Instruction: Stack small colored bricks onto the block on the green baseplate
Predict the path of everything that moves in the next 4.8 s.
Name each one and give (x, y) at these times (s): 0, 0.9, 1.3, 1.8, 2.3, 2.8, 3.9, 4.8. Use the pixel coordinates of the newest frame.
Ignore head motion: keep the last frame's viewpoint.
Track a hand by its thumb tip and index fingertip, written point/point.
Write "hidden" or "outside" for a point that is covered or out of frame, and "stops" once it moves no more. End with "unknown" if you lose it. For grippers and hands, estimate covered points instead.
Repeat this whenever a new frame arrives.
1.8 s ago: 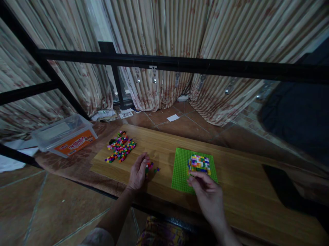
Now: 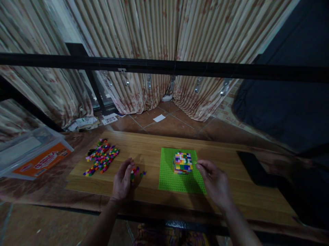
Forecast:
small purple brick: (144, 173) (144, 173) (144, 173) (144, 173) (144, 173) (144, 174) (184, 164) (184, 165)
right hand: (197, 165)/(195, 164) (194, 163)/(193, 159) (189, 161)/(192, 155) (189, 160)/(189, 155) (179, 174)/(177, 168) (146, 176)/(142, 173) (186, 165)/(184, 163) (187, 168)/(184, 164)

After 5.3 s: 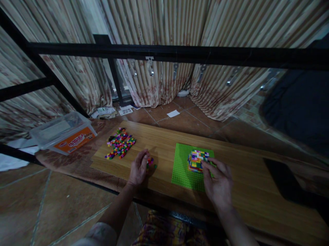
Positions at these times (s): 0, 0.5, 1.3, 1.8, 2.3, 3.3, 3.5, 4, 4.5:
small green brick: (155, 166) (155, 166) (154, 168) (154, 167) (154, 168) (198, 159) (199, 160) (198, 159) hidden
right hand: (206, 168)/(201, 164) (198, 171)/(194, 164) (157, 170)/(152, 168) (156, 168)/(153, 165) (155, 169)/(152, 172) (201, 163)/(197, 161) stops

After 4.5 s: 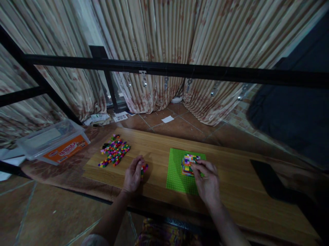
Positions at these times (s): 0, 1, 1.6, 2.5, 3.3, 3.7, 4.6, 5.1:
right hand: (193, 168)/(190, 166) (152, 172)/(147, 169) (156, 172)/(152, 173) (191, 166)/(190, 166) (195, 169)/(191, 168) (167, 187)/(164, 188) (144, 183)/(144, 180) (154, 182)/(150, 183)

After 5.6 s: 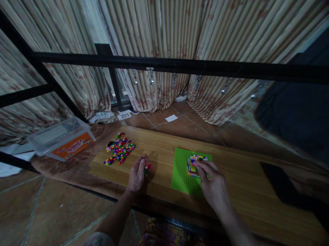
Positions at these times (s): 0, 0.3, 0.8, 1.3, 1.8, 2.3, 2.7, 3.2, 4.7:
small pink brick: (149, 166) (149, 166) (149, 166) (149, 166) (149, 166) (151, 167) (158, 169) (176, 175) (193, 164)
right hand: (199, 167)/(193, 164) (193, 163)/(189, 161) (194, 164)/(191, 164) (195, 164)/(191, 166) (163, 177)/(158, 176) (154, 170)/(149, 169) (161, 172)/(156, 171) (179, 177)/(175, 176) (196, 165)/(194, 166)

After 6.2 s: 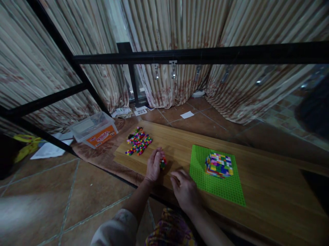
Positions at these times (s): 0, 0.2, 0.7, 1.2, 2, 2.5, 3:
small yellow brick: hidden hidden (171, 170) (208, 171) (210, 159) hidden hidden
left hand: (159, 152)/(162, 149) (156, 151)/(159, 148) (161, 153)/(160, 148) (168, 160)/(168, 151) stops
right hand: (173, 177)/(169, 175) (167, 173)/(164, 170) (173, 172)/(170, 171) (212, 174)/(208, 170) (213, 162)/(209, 162) (214, 163)/(209, 164) (222, 166)/(215, 163)

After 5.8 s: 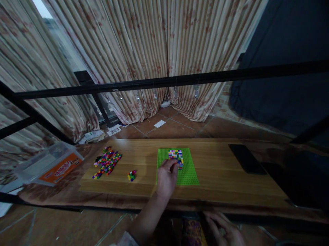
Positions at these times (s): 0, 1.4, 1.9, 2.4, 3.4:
left hand: (176, 165)/(179, 162) (164, 172)/(167, 166) (139, 176)/(140, 172) (128, 186)/(126, 177) (177, 178)/(176, 165)
right hand: (207, 215)/(202, 211) (182, 167)/(178, 160) (182, 168)/(179, 161) (182, 169)/(180, 162) (181, 162)/(183, 158)

